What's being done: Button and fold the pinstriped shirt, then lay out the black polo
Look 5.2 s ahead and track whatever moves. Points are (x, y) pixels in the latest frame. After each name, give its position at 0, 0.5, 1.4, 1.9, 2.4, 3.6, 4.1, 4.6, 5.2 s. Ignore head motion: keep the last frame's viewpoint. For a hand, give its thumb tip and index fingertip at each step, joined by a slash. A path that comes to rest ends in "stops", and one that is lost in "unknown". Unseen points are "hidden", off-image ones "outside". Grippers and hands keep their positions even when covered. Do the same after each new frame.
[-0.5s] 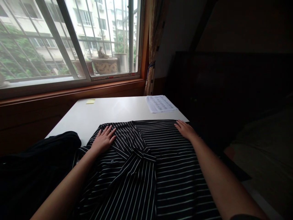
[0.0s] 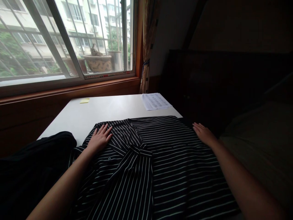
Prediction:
black pinstriped shirt: (147, 167) (147, 170) (147, 171) (147, 170) (147, 170) (149, 172) stops
right hand: (194, 128)/(191, 125) (204, 143)/(206, 141) (199, 140)/(201, 145) (200, 138)/(200, 139) (183, 142)/(182, 134) (129, 162)/(124, 151) (134, 156)/(129, 146) (135, 157)/(130, 146) (150, 154)/(144, 144)

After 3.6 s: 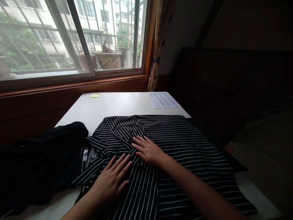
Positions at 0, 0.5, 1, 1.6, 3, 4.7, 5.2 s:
black pinstriped shirt: (156, 166) (156, 167) (156, 167) (156, 166) (150, 157) hidden hidden
left hand: (129, 182)/(134, 164) (127, 182)/(133, 165) (128, 189)/(137, 172) (128, 198)/(137, 175) (108, 119)/(107, 119) unknown
right hand: (137, 155)/(131, 144) (140, 150)/(137, 140) (142, 151)/(138, 140) (157, 150)/(151, 140) (184, 115)/(182, 115) unknown

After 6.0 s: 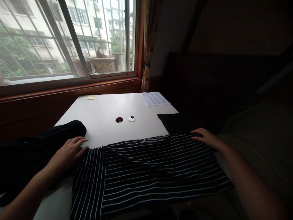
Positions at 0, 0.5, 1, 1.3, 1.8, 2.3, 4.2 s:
black pinstriped shirt: (146, 173) (149, 172) (147, 172) (145, 170) (145, 169) (145, 157) (142, 150)
left hand: (88, 148)/(88, 142) (82, 154)/(84, 152) (111, 156)/(117, 145) (117, 165)/(122, 151) (105, 151)/(106, 144) (101, 141)/(98, 142) (105, 179)/(108, 181)
right hand: (193, 137)/(192, 134) (197, 134)/(197, 137) (164, 142)/(159, 135) (161, 149)/(155, 139) (189, 136)/(190, 135) (188, 118)/(188, 120) (211, 158)/(206, 155)

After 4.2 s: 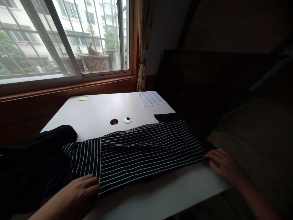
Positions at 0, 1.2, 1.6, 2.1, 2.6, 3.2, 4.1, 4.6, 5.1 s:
left hand: (98, 193)/(101, 195) (106, 160)/(110, 147) (107, 136)/(108, 132) (105, 136)/(101, 139) (126, 153)/(131, 141) (106, 177)/(110, 159) unknown
right hand: (210, 159)/(204, 156) (181, 119)/(181, 118) (173, 118)/(172, 118) (170, 120)/(170, 121) (147, 138)/(143, 129) (180, 137)/(175, 133) (171, 174)/(165, 176) (141, 161)/(135, 151) (148, 166)/(138, 156)

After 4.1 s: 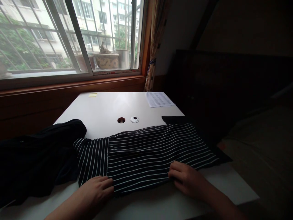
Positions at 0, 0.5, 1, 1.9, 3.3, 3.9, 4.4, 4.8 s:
right hand: (178, 179)/(171, 180) (148, 162)/(142, 151) (154, 168)/(145, 156) (153, 179)/(144, 158) (191, 130)/(193, 126) (193, 137)/(197, 140) (198, 145)/(196, 144) (202, 149)/(200, 143)

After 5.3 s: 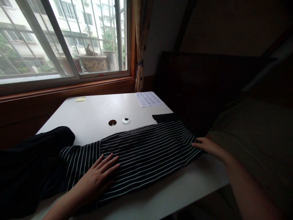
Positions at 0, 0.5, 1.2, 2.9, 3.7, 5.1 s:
black pinstriped shirt: (136, 161) (136, 161) (134, 160) (133, 163) (109, 171) (128, 165)
left hand: (113, 180)/(121, 165) (108, 178)/(117, 165) (108, 183)/(117, 171) (104, 177)/(104, 178) (97, 164)/(100, 156) (104, 164)/(108, 156)
right hand: (190, 144)/(192, 146) (194, 137)/(195, 136) (196, 134)/(197, 130) unknown

